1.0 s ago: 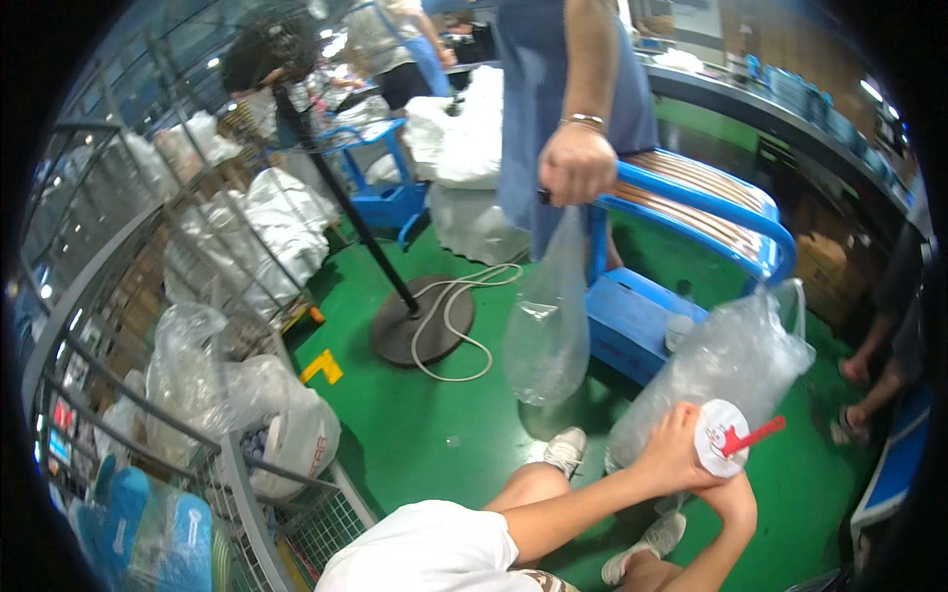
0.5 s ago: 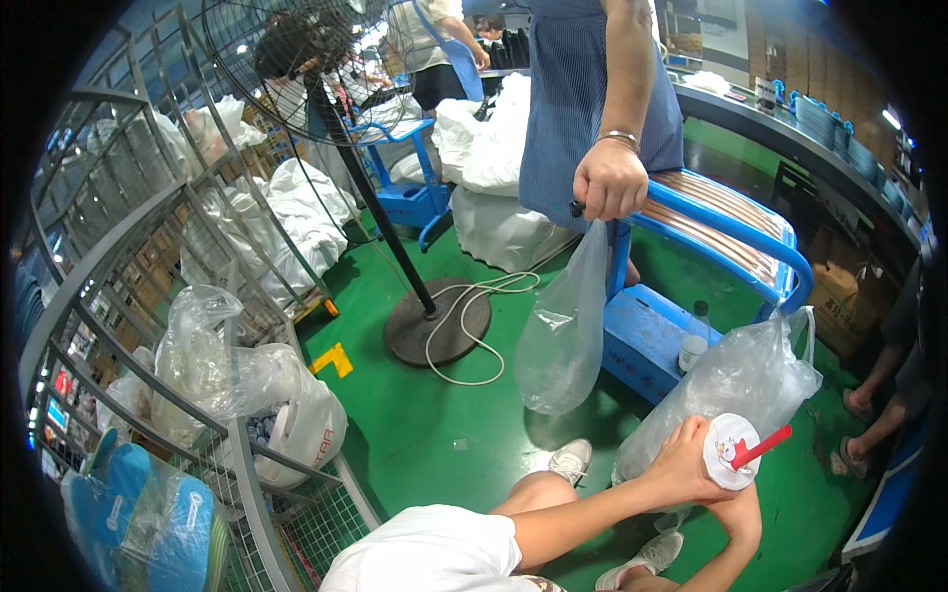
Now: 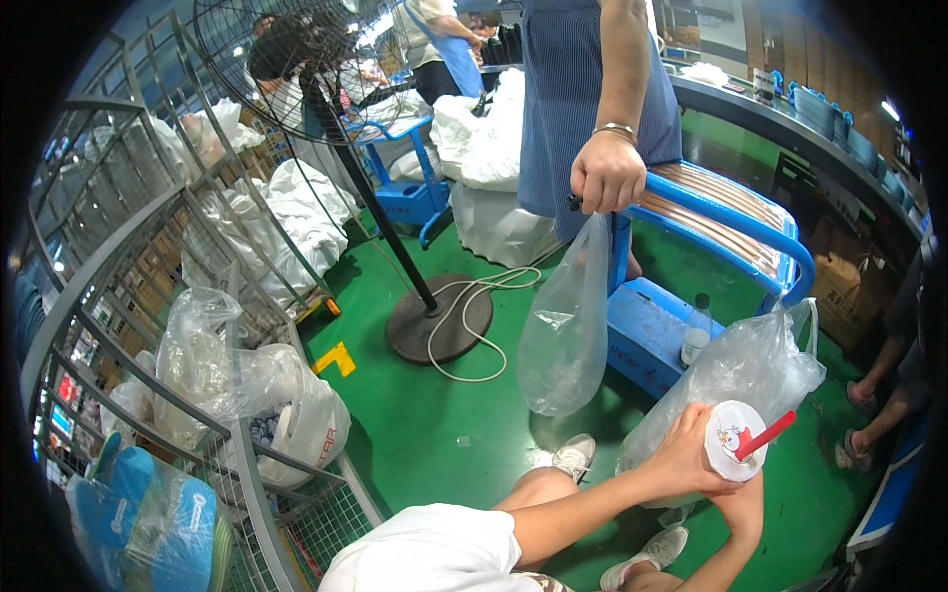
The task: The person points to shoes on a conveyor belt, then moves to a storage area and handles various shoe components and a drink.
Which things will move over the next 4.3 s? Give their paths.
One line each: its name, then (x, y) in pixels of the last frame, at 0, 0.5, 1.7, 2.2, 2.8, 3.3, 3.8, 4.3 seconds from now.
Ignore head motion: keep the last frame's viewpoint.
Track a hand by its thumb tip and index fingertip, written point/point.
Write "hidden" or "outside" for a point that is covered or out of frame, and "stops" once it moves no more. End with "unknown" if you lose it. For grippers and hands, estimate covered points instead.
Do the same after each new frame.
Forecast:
plastic drink cup with white lid and red straw: (733, 441) (718, 448) (708, 455) (708, 455) (708, 448) (708, 500) (727, 496) (771, 492)
small red tool: hidden (696, 404) hidden hidden hidden hidden (677, 454) hidden
left hand: (730, 485)/(722, 403) (705, 490)/(720, 395) (700, 497)/(716, 405) (701, 495)/(717, 406) (697, 488)/(716, 400) (700, 536)/(761, 445) (755, 545)/(787, 461) (762, 528)/(794, 451)
right hand: (697, 484)/(725, 438) (690, 489)/(716, 440) (687, 485)/(718, 434) (688, 483)/(718, 434) (684, 485)/(721, 428) (699, 481)/(731, 444) (706, 479)/(733, 445) (789, 529)/(808, 510)

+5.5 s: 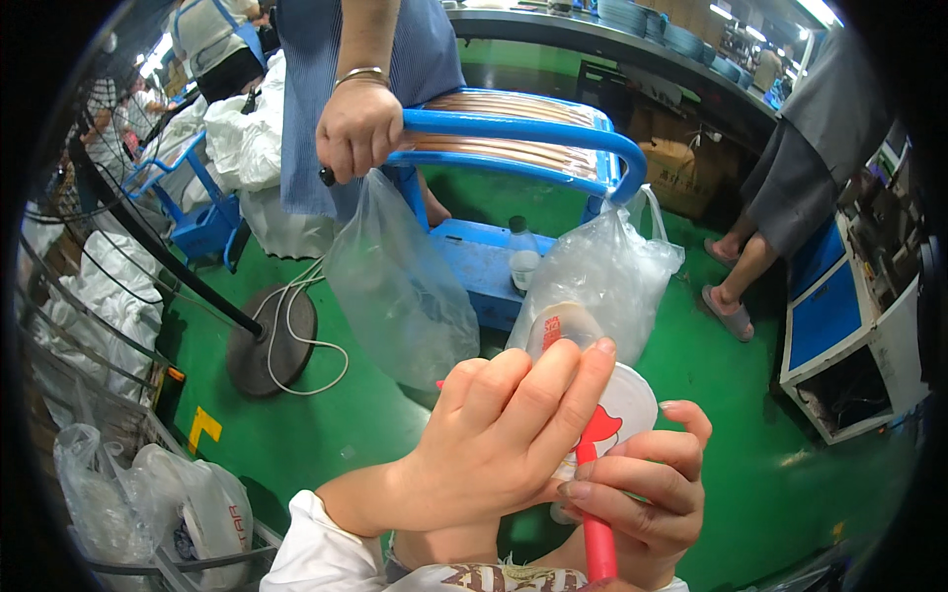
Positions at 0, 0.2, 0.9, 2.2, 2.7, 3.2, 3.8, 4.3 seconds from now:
plastic drink cup with white lid and red straw: (601, 410) (572, 411) (608, 410) outside stops
small red tool: (440, 385) (405, 386) hidden hidden hidden hidden (568, 319) (737, 213)
left hand: (571, 425)/(590, 348) (541, 428)/(556, 349) (567, 461)/(576, 353) outside outside (428, 402)/(442, 425) (535, 248)/(559, 269) (685, 182)/(705, 187)
right hand: (560, 508)/(571, 495) (524, 515)/(535, 504) (574, 471)/(580, 436) (555, 259)/(546, 248) (585, 268)/(578, 259) (563, 134)/(556, 100) (575, 170)/(589, 187) (778, 190)/(741, 168)

